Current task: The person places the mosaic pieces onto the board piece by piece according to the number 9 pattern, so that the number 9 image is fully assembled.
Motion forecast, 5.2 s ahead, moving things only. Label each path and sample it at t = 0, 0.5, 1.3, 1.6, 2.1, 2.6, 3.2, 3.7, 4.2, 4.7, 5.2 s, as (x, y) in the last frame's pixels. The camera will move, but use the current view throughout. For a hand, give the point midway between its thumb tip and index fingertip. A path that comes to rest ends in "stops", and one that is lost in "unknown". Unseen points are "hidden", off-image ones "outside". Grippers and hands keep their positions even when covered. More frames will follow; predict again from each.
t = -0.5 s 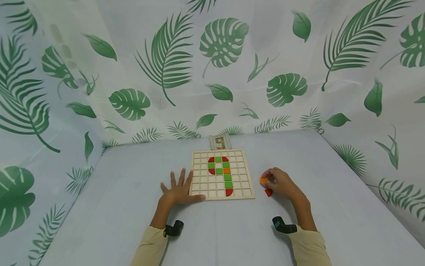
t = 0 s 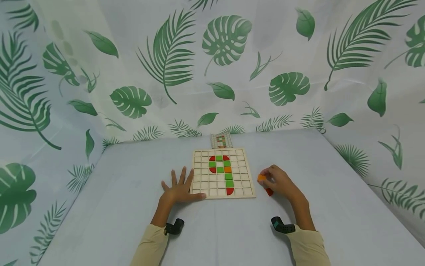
orange square mosaic tile: (262, 178) (252, 176) (240, 179) (233, 180) (226, 184) (223, 189) stops
right hand: (267, 178) (258, 176) (245, 180) (239, 182) (231, 186) (229, 189) (228, 191) (227, 191) (227, 191) (228, 189) (233, 185)

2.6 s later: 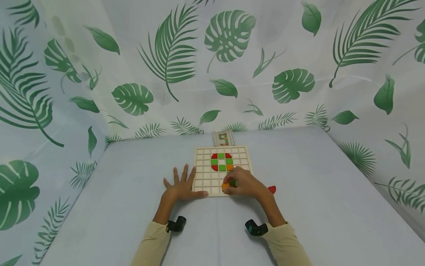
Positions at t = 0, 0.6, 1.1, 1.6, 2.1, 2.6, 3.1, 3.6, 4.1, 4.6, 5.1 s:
right hand: (231, 188) (230, 189) (230, 190) (229, 189) (230, 188) (236, 184) (246, 179) (257, 179) (271, 183) (278, 188) (277, 185)

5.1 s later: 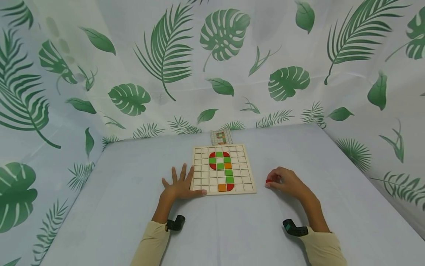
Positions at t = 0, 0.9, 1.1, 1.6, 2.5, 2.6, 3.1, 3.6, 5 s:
red quarter-circle mosaic tile: (269, 183) (269, 183) (269, 183) (264, 181) (234, 182) (230, 182) (220, 183) (214, 186) (214, 187)
right hand: (274, 182) (276, 185) (277, 185) (271, 183) (241, 183) (238, 184) (228, 185) (221, 187) (223, 188)

